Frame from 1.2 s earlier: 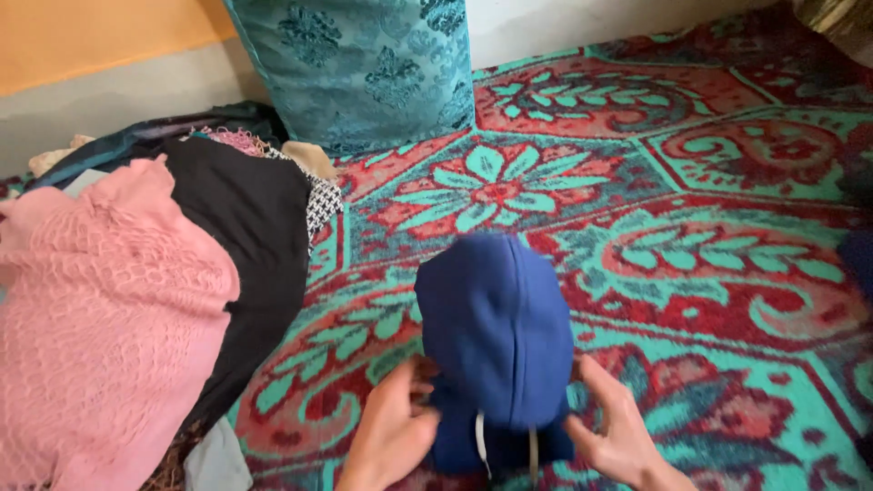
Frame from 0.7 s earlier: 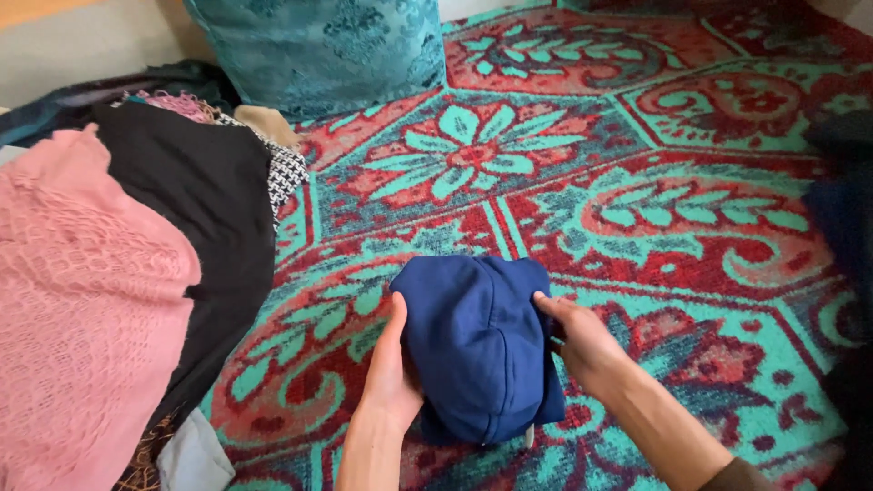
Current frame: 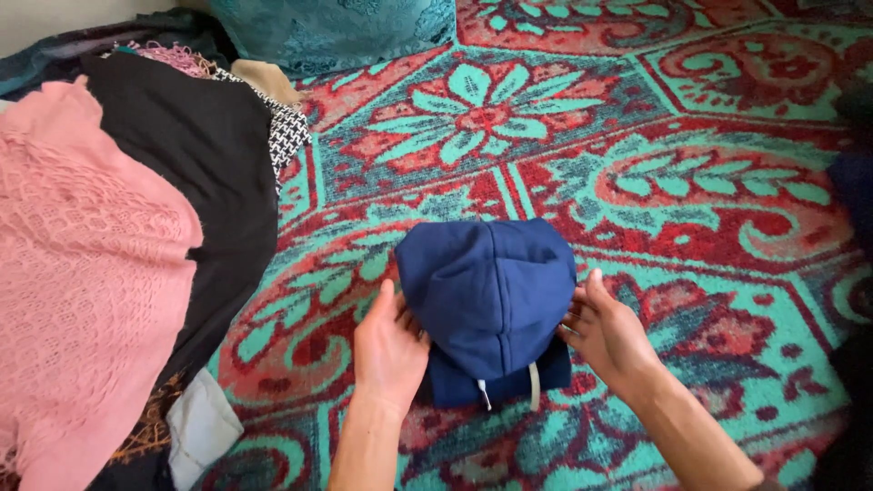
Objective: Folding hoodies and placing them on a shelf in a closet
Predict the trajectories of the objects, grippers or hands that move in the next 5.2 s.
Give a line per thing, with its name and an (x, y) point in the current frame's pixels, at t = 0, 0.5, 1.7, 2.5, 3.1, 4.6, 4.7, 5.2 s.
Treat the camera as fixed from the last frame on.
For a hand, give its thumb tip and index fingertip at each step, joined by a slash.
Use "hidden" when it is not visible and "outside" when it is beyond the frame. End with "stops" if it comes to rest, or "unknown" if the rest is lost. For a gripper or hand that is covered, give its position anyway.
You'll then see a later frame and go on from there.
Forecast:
navy blue hoodie: (488, 311) (489, 313) (489, 310) (486, 318) (481, 311) (572, 62) outside hidden
left hand: (391, 275)/(419, 278) (450, 355)/(437, 331) (418, 361)/(420, 319) (429, 330)/(444, 333) (439, 326)/(411, 303) (501, 106)/(487, 127) outside unknown
right hand: (596, 266)/(557, 290) (548, 353)/(547, 338) (569, 367)/(534, 321) (560, 327)/(533, 317) (533, 327)/(538, 286) (676, 7)/(644, 39) outside unknown

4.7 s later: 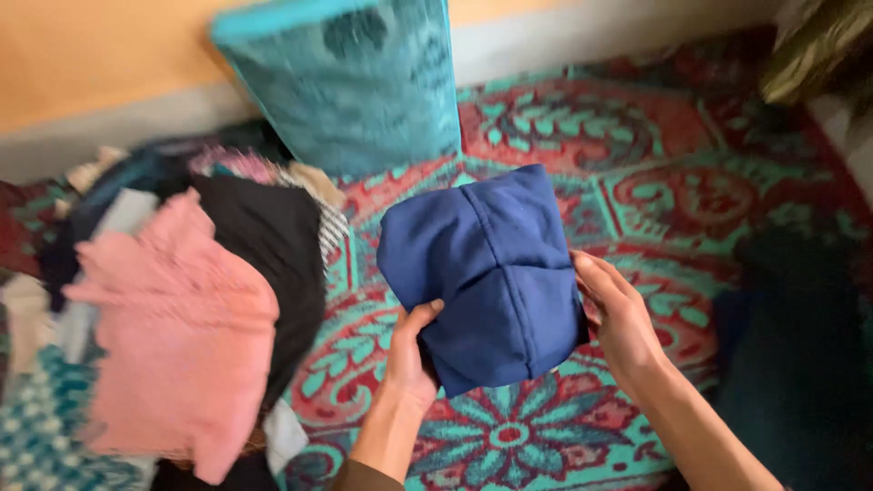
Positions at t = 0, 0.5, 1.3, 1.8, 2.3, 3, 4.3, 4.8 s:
navy blue hoodie: (483, 278) outside hidden hidden hidden hidden hidden hidden

